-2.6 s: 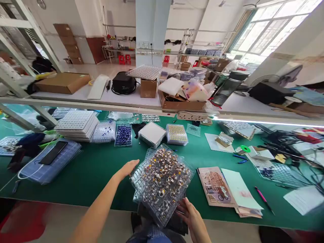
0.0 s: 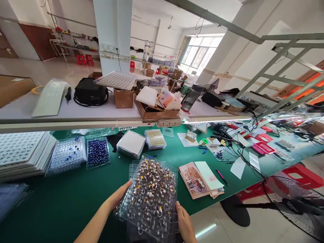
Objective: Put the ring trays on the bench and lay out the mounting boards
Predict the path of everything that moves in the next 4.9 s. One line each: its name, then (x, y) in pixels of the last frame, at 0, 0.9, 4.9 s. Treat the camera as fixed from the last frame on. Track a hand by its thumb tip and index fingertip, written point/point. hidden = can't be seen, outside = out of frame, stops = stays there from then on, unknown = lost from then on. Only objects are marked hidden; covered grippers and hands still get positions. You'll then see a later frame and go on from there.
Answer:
stack of clear plastic trays of rings: (150, 194) (150, 199) (48, 231)
left hand: (133, 180)/(141, 189) (135, 175)/(140, 185) (113, 240)/(106, 232)
right hand: (177, 202)/(171, 206) (174, 192)/(168, 201) (179, 228)/(178, 220)

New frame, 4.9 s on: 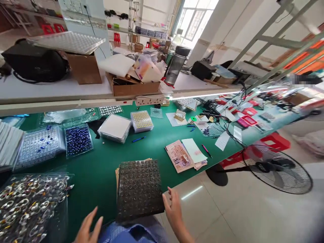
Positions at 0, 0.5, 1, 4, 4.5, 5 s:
stack of mounting boards with black dimpled top: (140, 188) (143, 188) (162, 193) (181, 199) (191, 204) (190, 202)
left hand: (99, 215)/(95, 208) (131, 211)/(123, 208) (155, 218)/(146, 209) (166, 227)/(159, 214) (177, 229)/(172, 214) (135, 213)/(134, 216)

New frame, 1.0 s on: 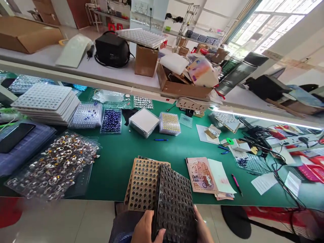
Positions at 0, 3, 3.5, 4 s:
stack of mounting boards with black dimpled top: (175, 205) (195, 223) (203, 236) (200, 233)
left hand: (162, 225)/(153, 211) (170, 241)/(163, 223) outside/(175, 232) (140, 208)/(137, 210)

